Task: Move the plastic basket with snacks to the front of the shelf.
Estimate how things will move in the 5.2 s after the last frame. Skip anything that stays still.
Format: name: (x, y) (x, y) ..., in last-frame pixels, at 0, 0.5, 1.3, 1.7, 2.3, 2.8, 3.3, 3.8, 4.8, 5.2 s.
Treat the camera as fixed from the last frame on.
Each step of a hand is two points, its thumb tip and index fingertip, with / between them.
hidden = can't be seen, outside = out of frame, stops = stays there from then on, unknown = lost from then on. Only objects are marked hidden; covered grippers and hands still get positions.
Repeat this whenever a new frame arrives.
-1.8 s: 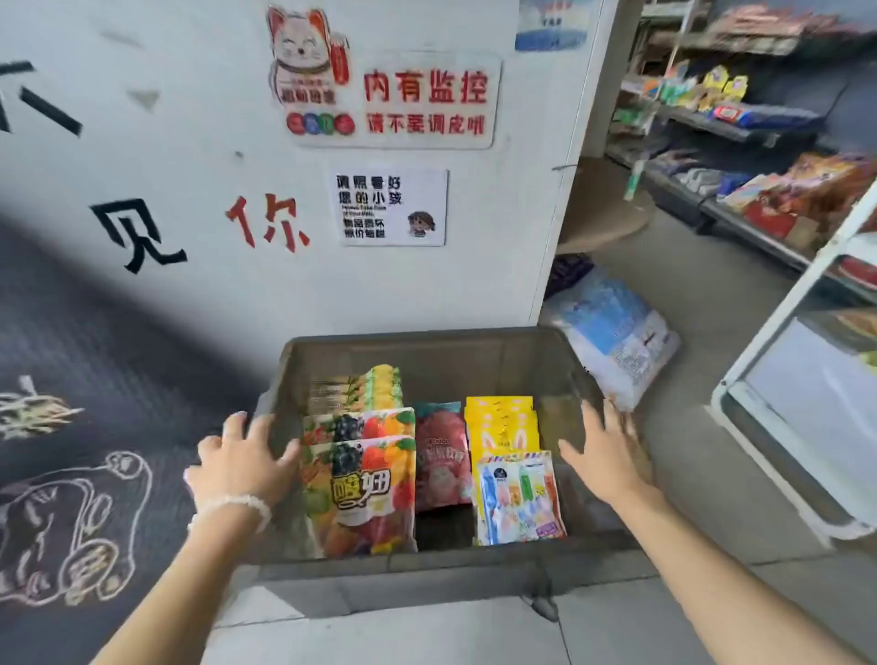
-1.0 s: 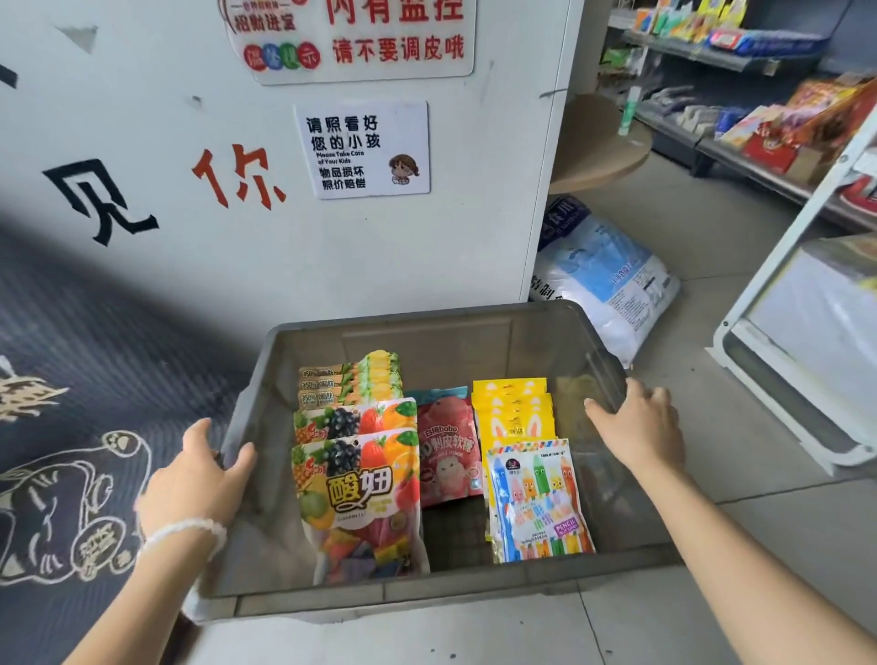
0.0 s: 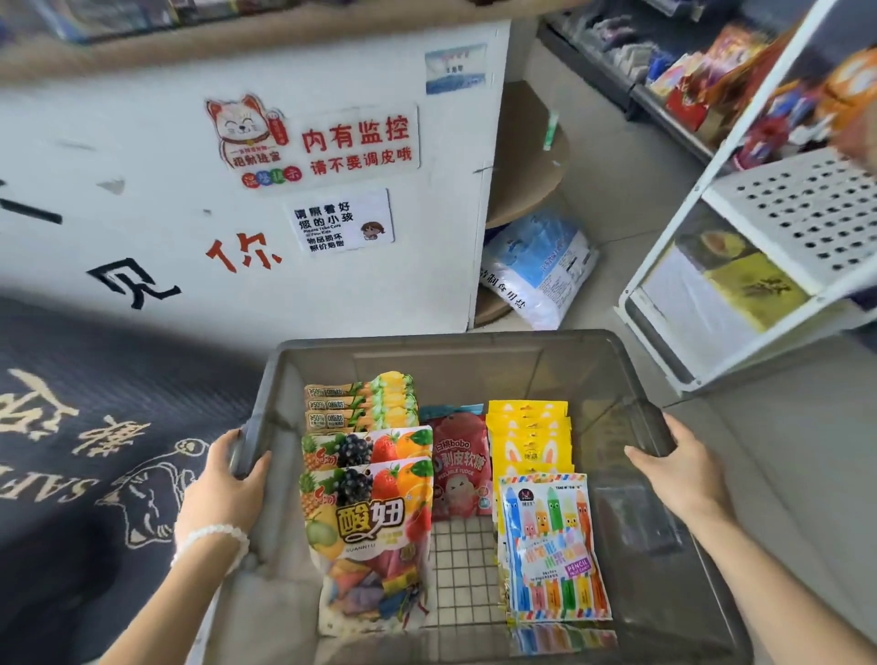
gray translucent plastic basket: (463, 500) (803, 468) outside hidden hidden hidden hidden hidden outside outside
colored pencil candy bag: (554, 547) outside hidden hidden hidden hidden hidden hidden outside outside
left hand: (267, 453)/(241, 434) (500, 191)/(451, 164) outside unknown
right hand: (626, 445)/(653, 417) outside unknown

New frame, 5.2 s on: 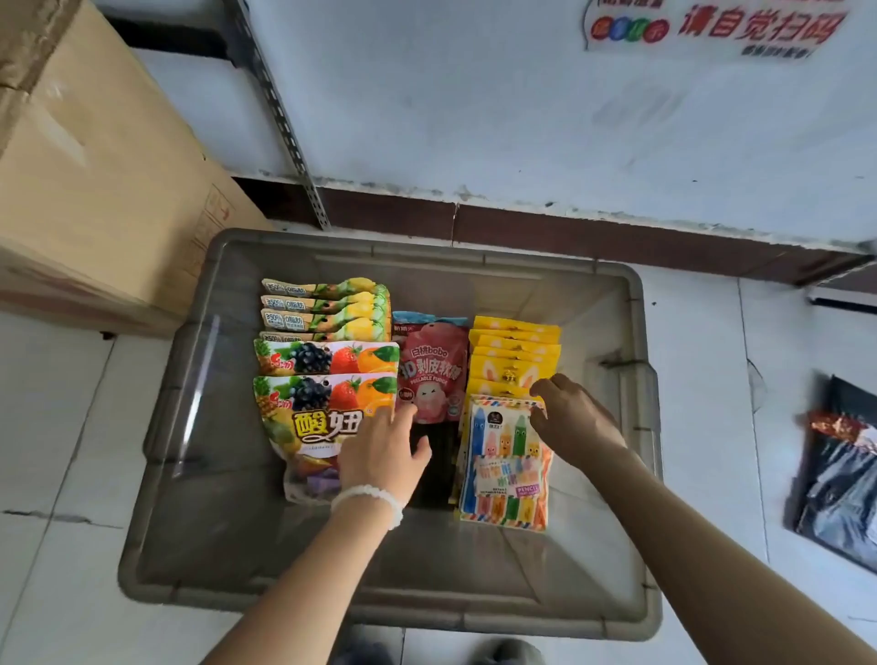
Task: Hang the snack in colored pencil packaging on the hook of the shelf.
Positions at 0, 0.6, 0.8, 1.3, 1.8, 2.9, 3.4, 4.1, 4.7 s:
left hand: (426, 428)/(411, 402) (486, 414)/(482, 397) (470, 420)/(463, 405) (461, 414)/(452, 406) (460, 443)/(453, 440) unknown
right hand: (532, 404)/(530, 388) (517, 395)/(517, 391) (504, 394)/(510, 390) (491, 401)/(500, 395) (501, 402)/(507, 401) unknown

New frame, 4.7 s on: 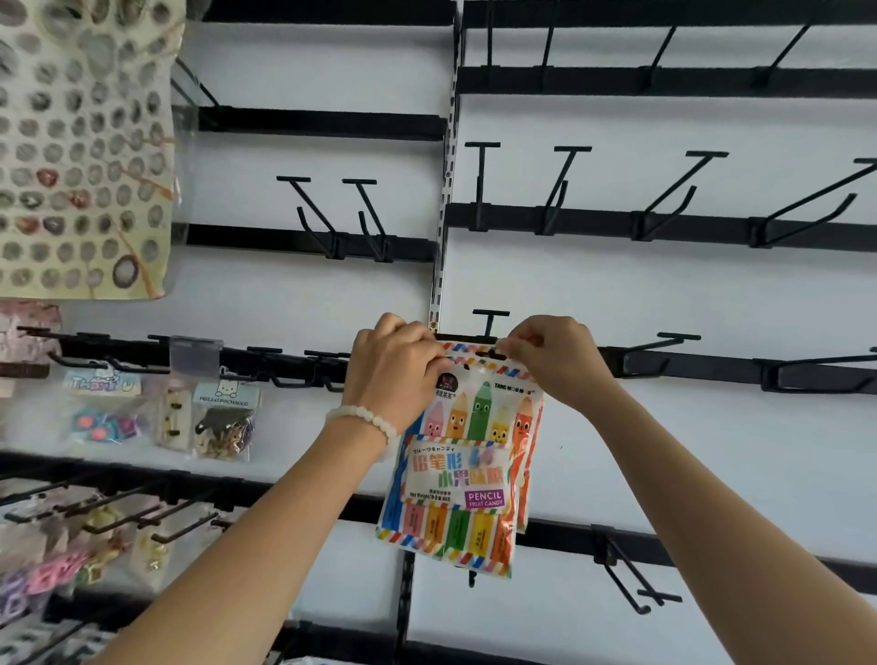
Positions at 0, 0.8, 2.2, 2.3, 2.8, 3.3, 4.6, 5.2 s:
colored pencil candy bag: (459, 466) (451, 469) (481, 438) (488, 433) (494, 446) (482, 448) (511, 500) hidden
left hand: (444, 361)/(440, 354) (444, 364)/(435, 367) (459, 336)/(444, 335) (460, 331)/(445, 332) (466, 342)/(452, 349) (458, 352)/(447, 354) outside unknown
right hand: (502, 335)/(506, 346) (496, 348)/(500, 358) (508, 338)/(515, 349) (511, 329)/(517, 343) (514, 339)/(518, 357) (506, 353)/(513, 373) outside unknown

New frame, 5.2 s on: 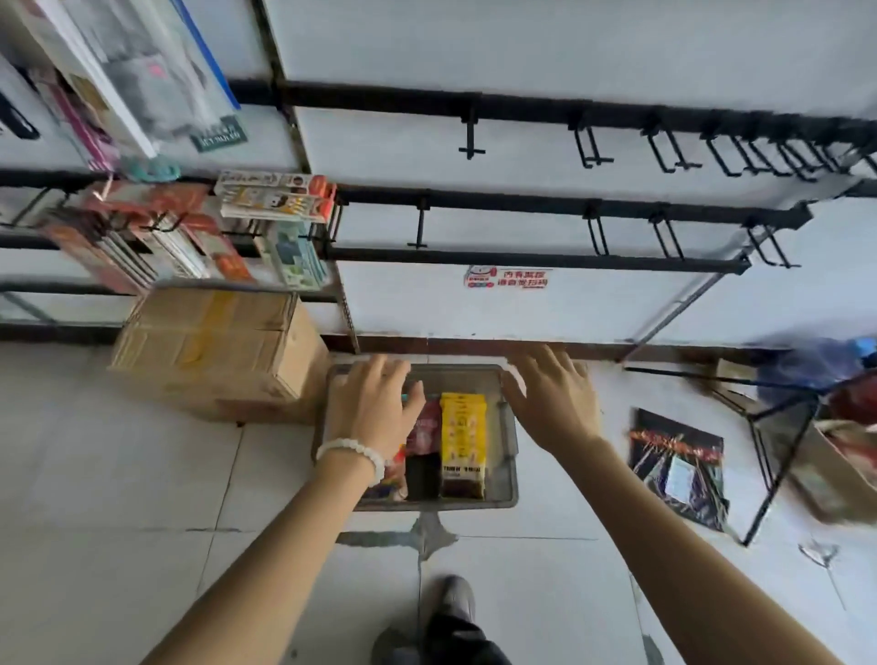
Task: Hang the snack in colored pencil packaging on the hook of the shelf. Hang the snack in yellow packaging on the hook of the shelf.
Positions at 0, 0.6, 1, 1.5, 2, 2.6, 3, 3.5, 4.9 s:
yellow cola gummy bag: (463, 463) (463, 463) (463, 463) (463, 463) (463, 463) (456, 467) (456, 467) (455, 467) (448, 432)
left hand: (415, 382)/(401, 374) (419, 452)/(408, 446) (435, 442)/(424, 435) (441, 449)/(435, 440) (447, 448)/(443, 442) (443, 451)/(441, 452) (441, 452)/(440, 454) (441, 453)/(439, 454) (443, 424)/(441, 421)
right hand: (510, 376)/(515, 368) (503, 441)/(507, 436) (478, 425)/(479, 419) (462, 426)/(463, 423) (462, 434)/(465, 432) (461, 436)/(465, 438) (458, 438)/(461, 440) (453, 440)/(460, 442) (458, 414)/(467, 417)

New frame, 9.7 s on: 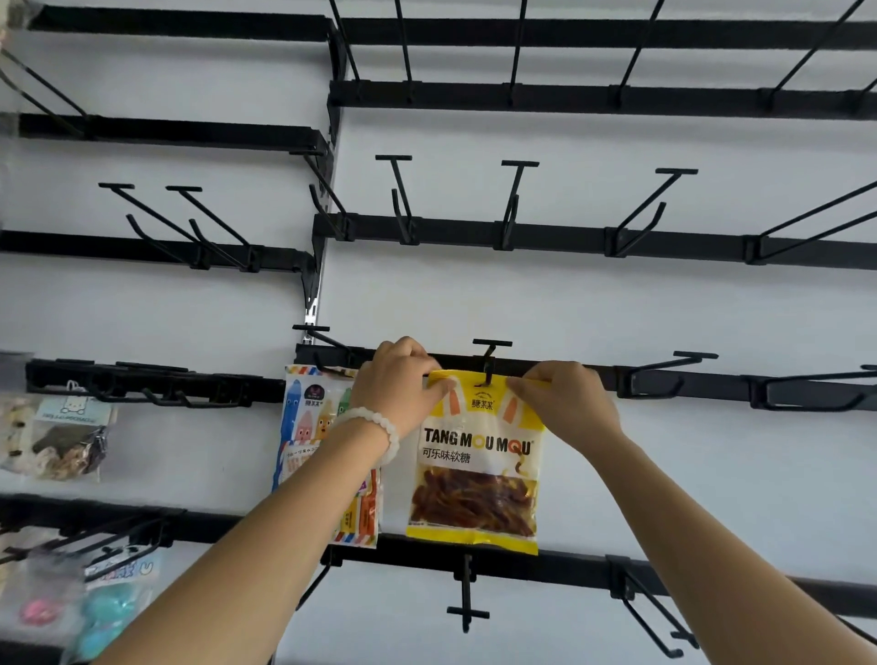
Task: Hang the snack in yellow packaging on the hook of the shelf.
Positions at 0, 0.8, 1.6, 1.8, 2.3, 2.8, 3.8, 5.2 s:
left hand: (455, 374)/(440, 368) (456, 507)/(438, 497) unknown
right hand: (513, 372)/(516, 389) (515, 504)/(530, 505) unknown

